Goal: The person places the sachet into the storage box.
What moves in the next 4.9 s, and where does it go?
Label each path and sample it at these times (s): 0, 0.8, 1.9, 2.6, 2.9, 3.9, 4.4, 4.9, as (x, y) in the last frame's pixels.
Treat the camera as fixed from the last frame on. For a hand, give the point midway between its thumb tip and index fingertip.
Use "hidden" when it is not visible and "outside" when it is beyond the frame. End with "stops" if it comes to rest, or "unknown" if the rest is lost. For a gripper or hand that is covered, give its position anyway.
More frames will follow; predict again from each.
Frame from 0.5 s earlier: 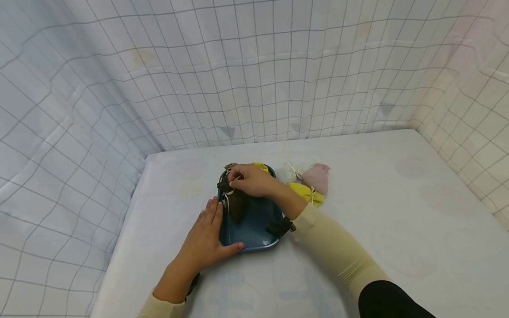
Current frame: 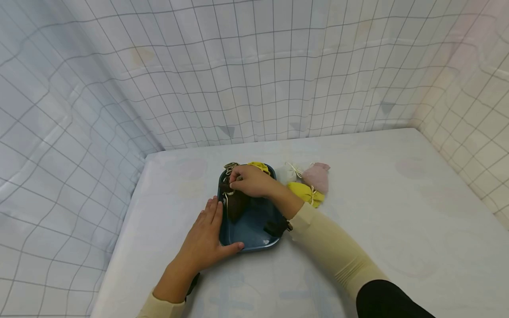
right hand: (223, 185) (227, 176) (324, 156) (322, 165) (320, 167) (315, 164) (312, 163) (308, 164)

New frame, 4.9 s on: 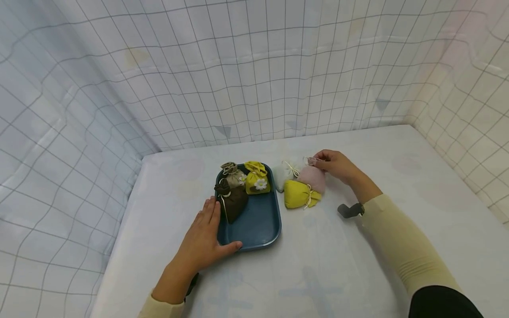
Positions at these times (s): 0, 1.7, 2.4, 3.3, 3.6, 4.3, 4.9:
pink sachet: (313, 177) (305, 168) (291, 172) (265, 183) (260, 186) (254, 193) (255, 198)
right hand: (305, 163) (301, 150) (286, 154) (256, 162) (250, 166) (242, 174) (244, 180)

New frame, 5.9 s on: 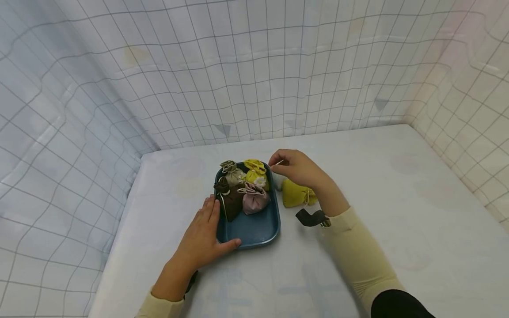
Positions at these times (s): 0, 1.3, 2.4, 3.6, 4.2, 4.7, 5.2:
right hand: (262, 167) (310, 186) (304, 189) (294, 181) (293, 179) (290, 175) (287, 172)

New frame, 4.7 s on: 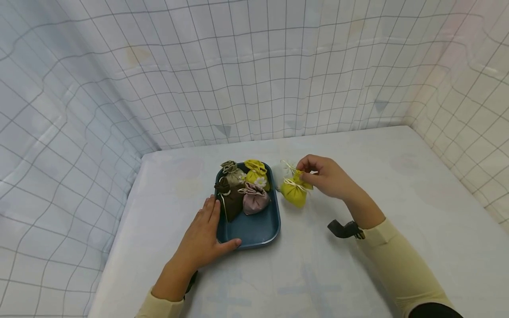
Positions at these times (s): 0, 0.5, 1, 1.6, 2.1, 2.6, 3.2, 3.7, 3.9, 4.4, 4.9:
yellow sachet: (294, 191) (292, 189) (283, 190) (276, 195) (264, 208) (260, 211) (260, 218) (261, 223) (261, 224) (258, 232) (258, 232)
right hand: (291, 175) (287, 172) (278, 172) (270, 177) (255, 190) (247, 194) (244, 203) (245, 210) (246, 210) (251, 205) (260, 189)

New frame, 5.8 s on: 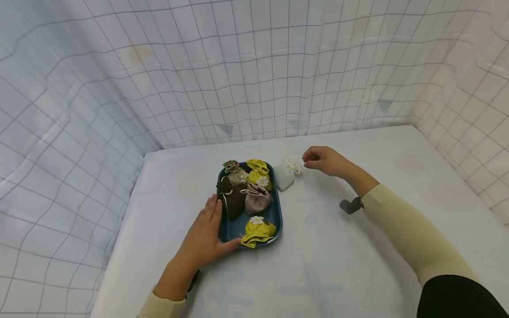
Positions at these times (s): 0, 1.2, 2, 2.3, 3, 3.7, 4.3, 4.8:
right hand: (295, 163) (289, 162) (283, 162) (281, 162) (277, 159) (274, 158) (274, 156) (270, 157)

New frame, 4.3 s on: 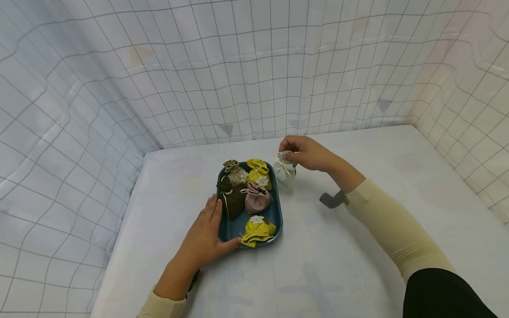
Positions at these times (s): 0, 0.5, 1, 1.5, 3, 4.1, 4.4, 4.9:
white sachet: (285, 172) (282, 174) (276, 183) (272, 187) (242, 207) (233, 218) stops
right hand: (274, 155) (270, 157) (265, 165) (258, 170) (224, 192) (213, 205) (213, 206) (218, 204)

